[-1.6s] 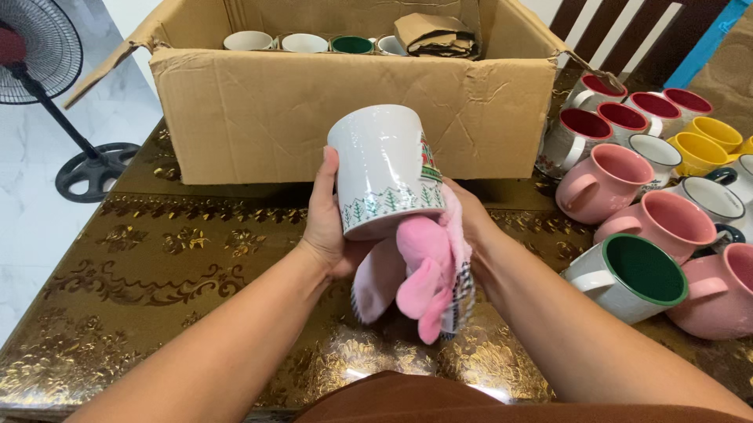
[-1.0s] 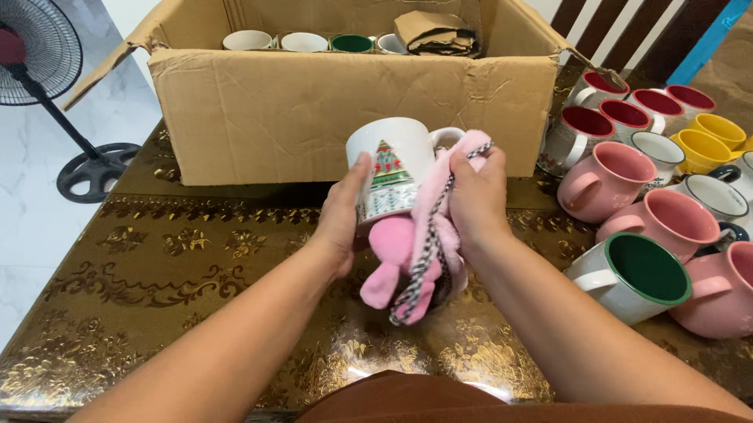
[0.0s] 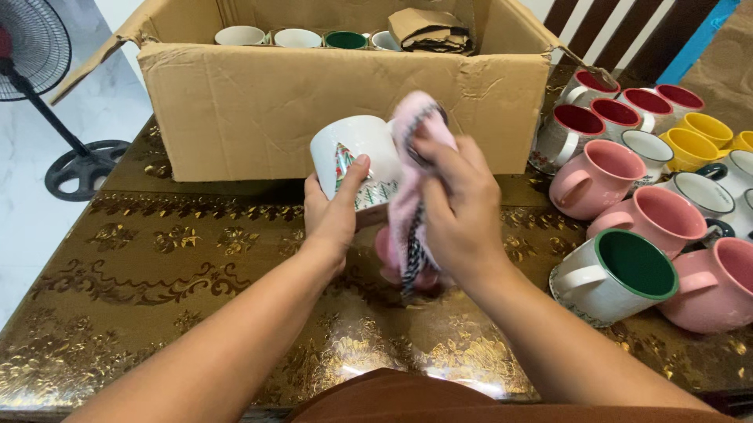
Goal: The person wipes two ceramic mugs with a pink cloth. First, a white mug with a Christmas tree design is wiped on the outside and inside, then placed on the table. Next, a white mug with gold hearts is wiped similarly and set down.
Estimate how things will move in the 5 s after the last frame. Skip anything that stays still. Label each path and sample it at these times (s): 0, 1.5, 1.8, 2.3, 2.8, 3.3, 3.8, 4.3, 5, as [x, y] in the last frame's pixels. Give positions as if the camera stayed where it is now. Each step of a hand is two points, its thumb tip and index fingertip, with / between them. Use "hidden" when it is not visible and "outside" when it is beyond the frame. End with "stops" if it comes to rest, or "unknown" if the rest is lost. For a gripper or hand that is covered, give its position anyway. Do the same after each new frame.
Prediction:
white Christmas tree mug: [356, 168] [346, 162] [359, 167] [393, 167] [417, 174] [396, 176] [394, 176] [367, 178] [410, 169]
pink bunny cloth: [412, 194] [384, 216] [398, 235] [394, 283] [393, 293] [428, 248] [416, 239] [405, 205] [463, 266]
left hand: [363, 162]/[335, 167] [346, 160]/[331, 166] [345, 160]/[348, 168] [359, 165]/[396, 177] [429, 175]/[417, 157] [367, 145]/[365, 158] [351, 160]/[359, 170] [355, 172]/[360, 177] [321, 151]/[348, 166]
right hand: [430, 179]/[421, 152] [384, 223]/[390, 182] [416, 187]/[408, 167] [442, 164]/[389, 173] [455, 174]/[395, 182] [415, 170]/[422, 145] [425, 158]/[428, 135] [385, 190]/[390, 151] [473, 168]/[427, 166]

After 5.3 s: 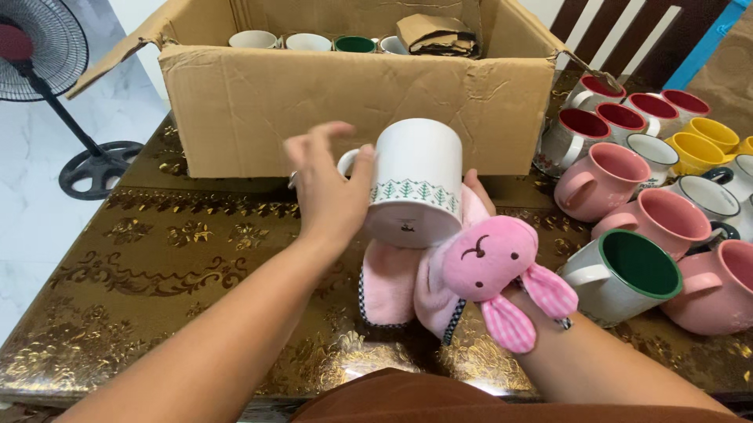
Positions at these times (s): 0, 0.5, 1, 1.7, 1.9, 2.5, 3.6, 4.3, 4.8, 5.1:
white Christmas tree mug: [415, 181] [404, 172] [393, 173] [366, 164] [386, 178] [380, 171] [396, 185] [392, 191] [414, 199] [433, 202]
pink bunny cloth: [459, 264] [438, 251] [423, 228] [402, 210] [420, 240] [414, 245] [445, 251] [441, 213] [474, 209] [483, 251]
left hand: [371, 150]/[337, 132] [406, 143]/[370, 164] [378, 143]/[391, 164] [366, 147]/[378, 155] [361, 149]/[381, 160] [331, 141]/[383, 144] [339, 159]/[392, 170] [401, 176]/[393, 190] [404, 175]/[423, 185] [404, 180]/[442, 185]
right hand: [474, 180]/[432, 175] [454, 147]/[445, 134] [435, 140]/[435, 125] [387, 182]/[405, 128] [425, 142]/[425, 128] [451, 185]/[416, 179] [449, 178]/[433, 177] [442, 175]/[437, 162] [463, 181]/[445, 174] [482, 170]/[457, 174]

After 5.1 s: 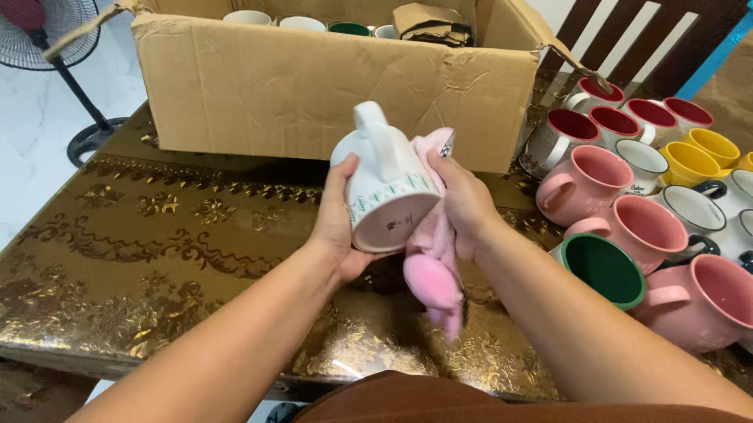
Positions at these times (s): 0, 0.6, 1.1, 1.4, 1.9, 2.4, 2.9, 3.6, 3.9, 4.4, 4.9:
white Christmas tree mug: [386, 186] [371, 188] [338, 158] [338, 174] [335, 160] [327, 168] [322, 165] [342, 161] [343, 147] [329, 161] [337, 162]
pink bunny cloth: [433, 241] [412, 167] [344, 178] [348, 212] [323, 198] [346, 188] [333, 203] [339, 206] [329, 182] [337, 201] [331, 204]
left hand: [350, 159]/[398, 170] [321, 172]/[389, 171] [293, 153]/[359, 150] [291, 159]/[354, 163] [287, 150]/[354, 158] [289, 154]/[349, 154] [293, 155]/[353, 149] [302, 156]/[360, 160] [298, 141]/[354, 139] [301, 148]/[361, 151] [292, 150]/[348, 151]
right hand: [437, 157]/[416, 160] [392, 179]/[403, 153] [326, 205]/[310, 193] [353, 194]/[344, 171] [322, 213]/[316, 192] [350, 141]/[342, 141] [296, 179]/[300, 124] [323, 157]/[350, 107] [285, 197]/[294, 145] [311, 163]/[330, 111] [316, 194]/[335, 139]

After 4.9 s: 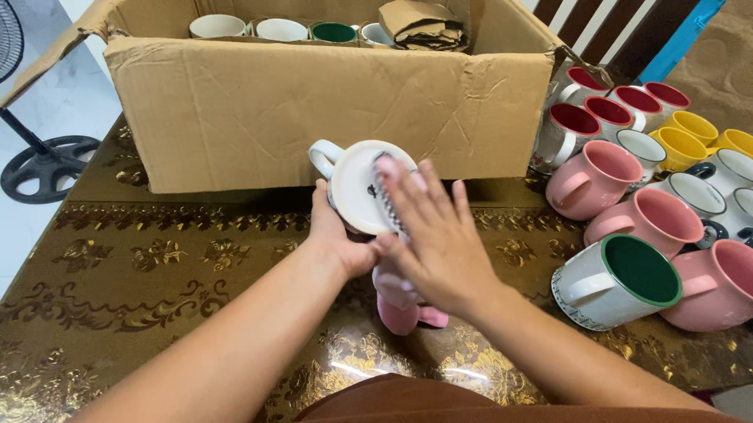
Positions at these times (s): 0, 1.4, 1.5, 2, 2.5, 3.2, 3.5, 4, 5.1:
white Christmas tree mug: [371, 188] [386, 201] [385, 191] [400, 184] [361, 178] [375, 180] [380, 182] [367, 180] [369, 172]
pink bunny cloth: [398, 247] [435, 254] [431, 254] [419, 254] [457, 203] [427, 292] [431, 294] [419, 301] [409, 273]
left hand: [320, 182]/[380, 175] [366, 175]/[417, 184] [356, 169]/[406, 187] [377, 179]/[374, 186] [305, 157]/[357, 168] [322, 157]/[377, 170] [330, 157]/[379, 173] [312, 156]/[368, 163] [306, 159]/[366, 163]
right hand: [381, 237]/[391, 173] [446, 156]/[411, 172] [453, 160]/[418, 172] [459, 166]/[429, 174] [497, 117]/[468, 134] [394, 239]/[383, 204] [402, 252]/[395, 225] [388, 249]/[366, 209] [370, 197]/[367, 180]

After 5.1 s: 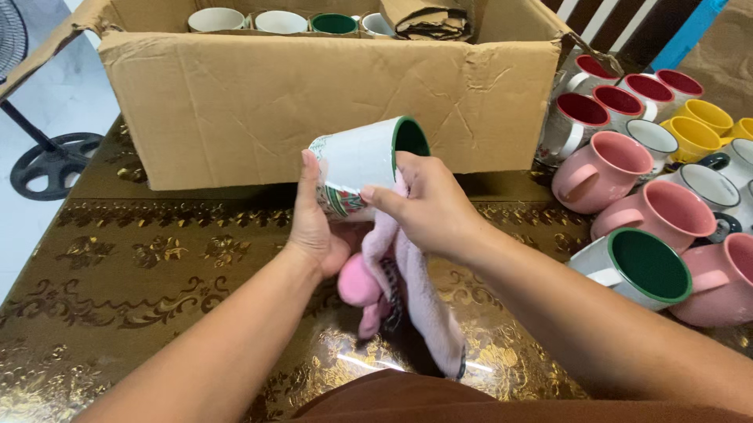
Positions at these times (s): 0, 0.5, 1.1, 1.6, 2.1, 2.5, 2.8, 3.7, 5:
white Christmas tree mug: [365, 168] [359, 176] [371, 183] [369, 179] [374, 177] [360, 170] [366, 167] [360, 176] [369, 183]
pink bunny cloth: [406, 270] [402, 291] [442, 294] [420, 302] [430, 286] [404, 253] [406, 282] [403, 251] [393, 270]
left hand: [300, 156]/[364, 159] [297, 149]/[345, 151] [313, 139]/[363, 155] [310, 137]/[362, 153] [312, 132]/[380, 181] [313, 149]/[357, 147] [291, 137]/[354, 143] [316, 149]/[347, 151] [322, 152]/[367, 163]
right hand: [365, 193]/[362, 176] [393, 244]/[378, 221] [406, 240]/[379, 215] [397, 253]/[383, 222] [408, 228]/[399, 211] [375, 181]/[369, 166] [373, 228]/[369, 198] [380, 201]/[372, 170] [390, 237]/[377, 201]

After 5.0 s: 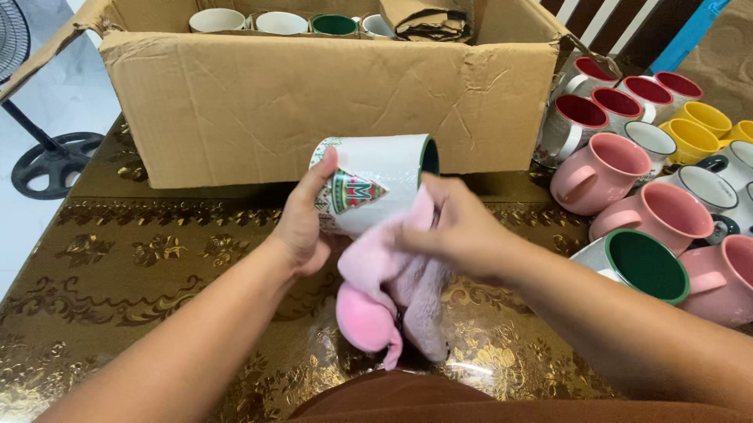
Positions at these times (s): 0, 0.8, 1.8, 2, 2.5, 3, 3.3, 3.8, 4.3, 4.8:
white Christmas tree mug: [372, 183] [364, 193] [360, 198] [370, 211] [373, 210] [375, 195] [384, 180] [372, 198] [366, 187] [365, 188]
pink bunny cloth: [394, 270] [442, 206] [434, 289] [433, 305] [435, 307] [449, 226] [380, 236] [418, 247] stops
left hand: [326, 152]/[370, 163] [313, 151]/[363, 169] [314, 157]/[358, 173] [324, 166]/[362, 182] [333, 168]/[367, 183] [366, 193]/[324, 179] [381, 206]/[317, 164] [395, 215]/[317, 173] [397, 211]/[314, 161] [398, 209]/[318, 161]
right hand: [392, 237]/[380, 201] [436, 164]/[431, 134] [411, 235]/[388, 226] [422, 268]/[409, 256] [405, 244]/[383, 228] [453, 162]/[448, 141] [375, 222]/[358, 182] [426, 181]/[416, 153] [408, 174]/[406, 135] [407, 179]/[400, 141]

